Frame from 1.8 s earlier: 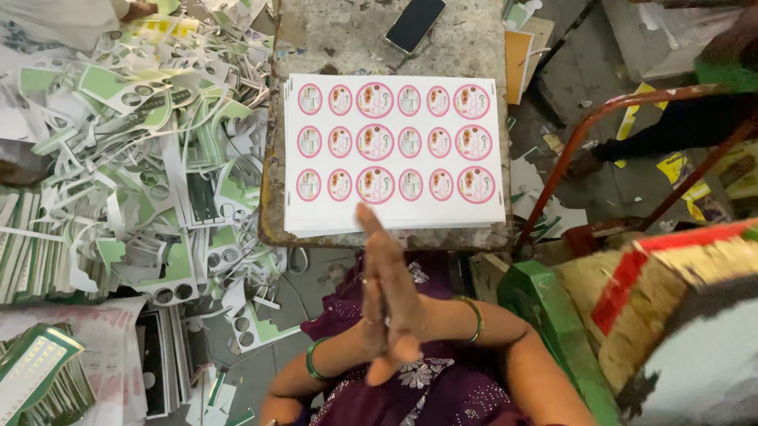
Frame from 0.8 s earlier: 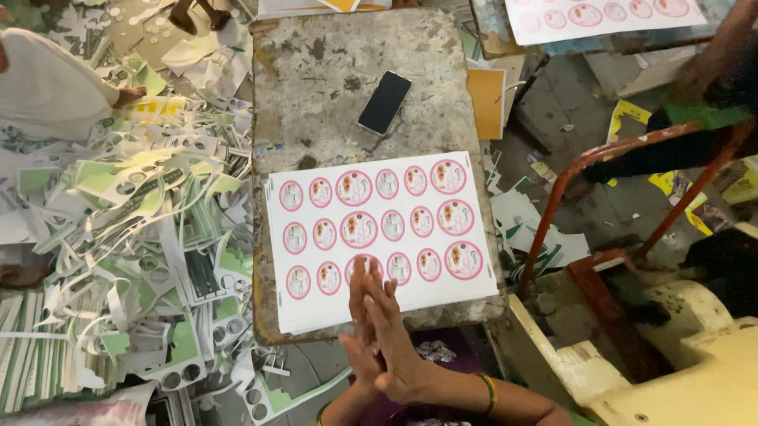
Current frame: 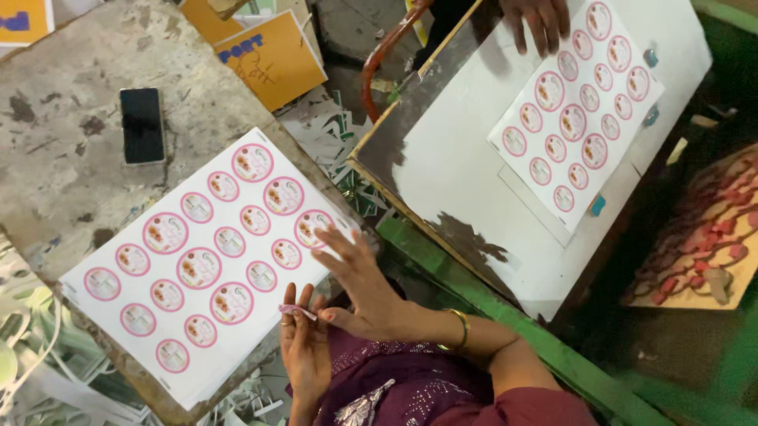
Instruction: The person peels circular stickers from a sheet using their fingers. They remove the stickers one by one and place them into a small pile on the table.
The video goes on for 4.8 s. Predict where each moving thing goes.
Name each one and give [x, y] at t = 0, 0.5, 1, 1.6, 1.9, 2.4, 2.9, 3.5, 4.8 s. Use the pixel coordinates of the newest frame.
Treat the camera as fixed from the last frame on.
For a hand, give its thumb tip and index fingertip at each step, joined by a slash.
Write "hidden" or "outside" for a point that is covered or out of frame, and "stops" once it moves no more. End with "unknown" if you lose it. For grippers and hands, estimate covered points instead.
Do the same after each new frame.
small crumpled pink and white sticker: [297, 311] [281, 378] [264, 413] outside outside hidden hidden [293, 353] [284, 347]
left hand: [297, 318]/[292, 292] [284, 392]/[254, 354] [246, 424]/[206, 390] [306, 420]/[271, 387] outside [337, 407]/[304, 377] [298, 425]/[255, 406] [297, 359]/[275, 340] [288, 351]/[282, 348]
right hand: [324, 312]/[315, 251] outside outside outside outside outside outside [290, 318]/[247, 280] [274, 351]/[247, 339]

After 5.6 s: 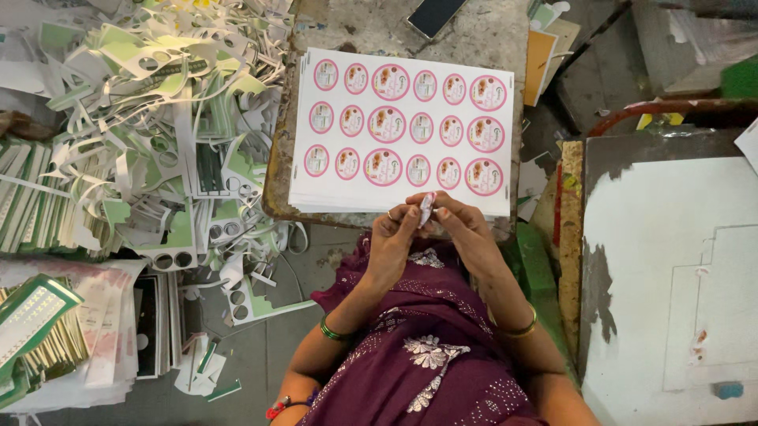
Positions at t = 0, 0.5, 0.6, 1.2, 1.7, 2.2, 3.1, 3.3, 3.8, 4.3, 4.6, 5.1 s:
small crumpled pink and white sticker: [426, 208] [444, 206] [443, 202] [429, 212] [425, 221] [448, 211] [434, 221] [429, 220] [437, 226] [444, 237] [437, 239] [401, 229]
white sheet of round pink stickers: outside outside outside outside outside outside outside outside outside outside outside [690, 241]
left hand: [417, 212]/[430, 211] [430, 223]/[429, 215] [427, 220]/[427, 211] [402, 216]/[413, 205] [411, 222]/[409, 217] [406, 214]/[408, 203] [419, 224]/[420, 216] [417, 223]/[419, 214] [424, 228]/[430, 217] [438, 238]/[443, 230] [430, 241]/[434, 231] [406, 231]/[410, 222]
right hand: [446, 204]/[419, 202] [437, 209]/[438, 210] [437, 207]/[437, 209] [438, 219]/[433, 200] [430, 224]/[424, 218] [451, 216]/[445, 205] [449, 220]/[448, 209] [453, 220]/[453, 211] [452, 226]/[456, 218] [454, 235]/[460, 228] [478, 229]/[485, 222] [582, 178]/[670, 168]

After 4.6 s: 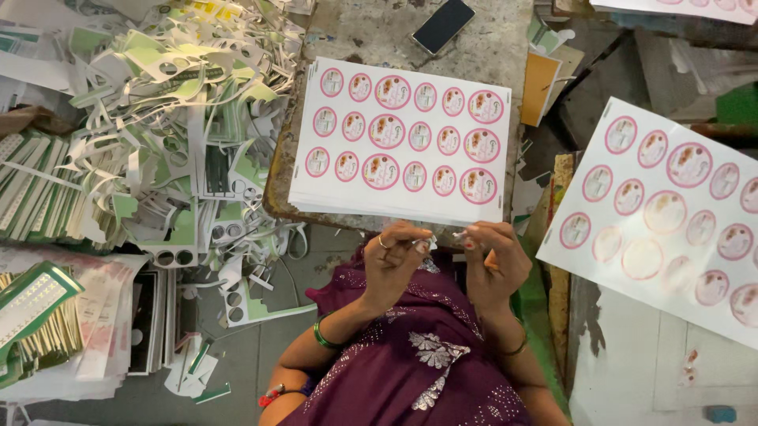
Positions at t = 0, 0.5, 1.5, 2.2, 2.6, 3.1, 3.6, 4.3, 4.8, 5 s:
small crumpled pink and white sticker: [429, 243] [395, 232] hidden hidden hidden hidden hidden hidden hidden hidden
white sheet of round pink stickers: [673, 219] [671, 251] [614, 167] [435, 171] [383, 154] [404, 149] [400, 145] [419, 144] [412, 145] [403, 146]
left hand: [423, 245]/[426, 235] [400, 235]/[404, 226] [381, 226]/[386, 221] [357, 222]/[359, 217] [261, 207]/[259, 196] [295, 202]/[308, 208] [280, 198]/[285, 189] [322, 120]/[312, 118] [329, 66]/[325, 46] [314, 62]/[311, 55]
right hand: [467, 233]/[474, 226] [570, 192]/[654, 184] [557, 182]/[567, 153] [405, 144]/[424, 124] [366, 238]/[354, 188] [343, 218]/[357, 172] [377, 199]/[394, 165] [505, 182]/[533, 172] [496, 229]/[515, 191] [495, 222]/[514, 183]

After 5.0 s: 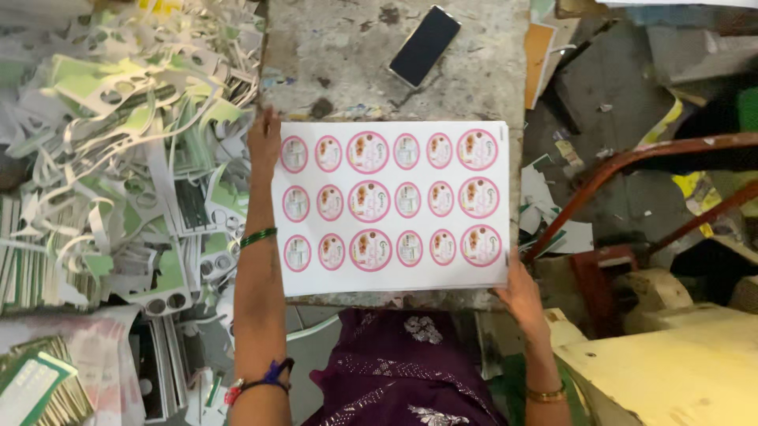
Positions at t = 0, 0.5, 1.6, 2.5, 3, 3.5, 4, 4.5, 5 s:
white sheet of round pink stickers: [391, 205] [387, 211] [375, 212] [375, 212] [375, 212] [375, 212] [375, 212] hidden hidden
white sheet of round pink stickers: hidden hidden outside outside outside [559, 258] [523, 187] [378, 228] [373, 225]
stack of pink sticker sheets: [391, 207] [393, 226] [382, 233] stops
left hand: [278, 112]/[275, 101] [249, 184]/[246, 173] [222, 289]/[197, 275] [246, 293]/[224, 274] [284, 296]/[267, 271] [364, 293]/[369, 267] [224, 281]/[228, 262] [259, 275]/[273, 256] [262, 256]/[259, 241]
right hand: [496, 287]/[517, 247] [503, 294]/[514, 267] outside [724, 393]/[751, 411] [673, 346]/[699, 355] [538, 285]/[590, 274] [546, 270]/[553, 251] [399, 250]/[423, 218] [431, 272]/[444, 248]

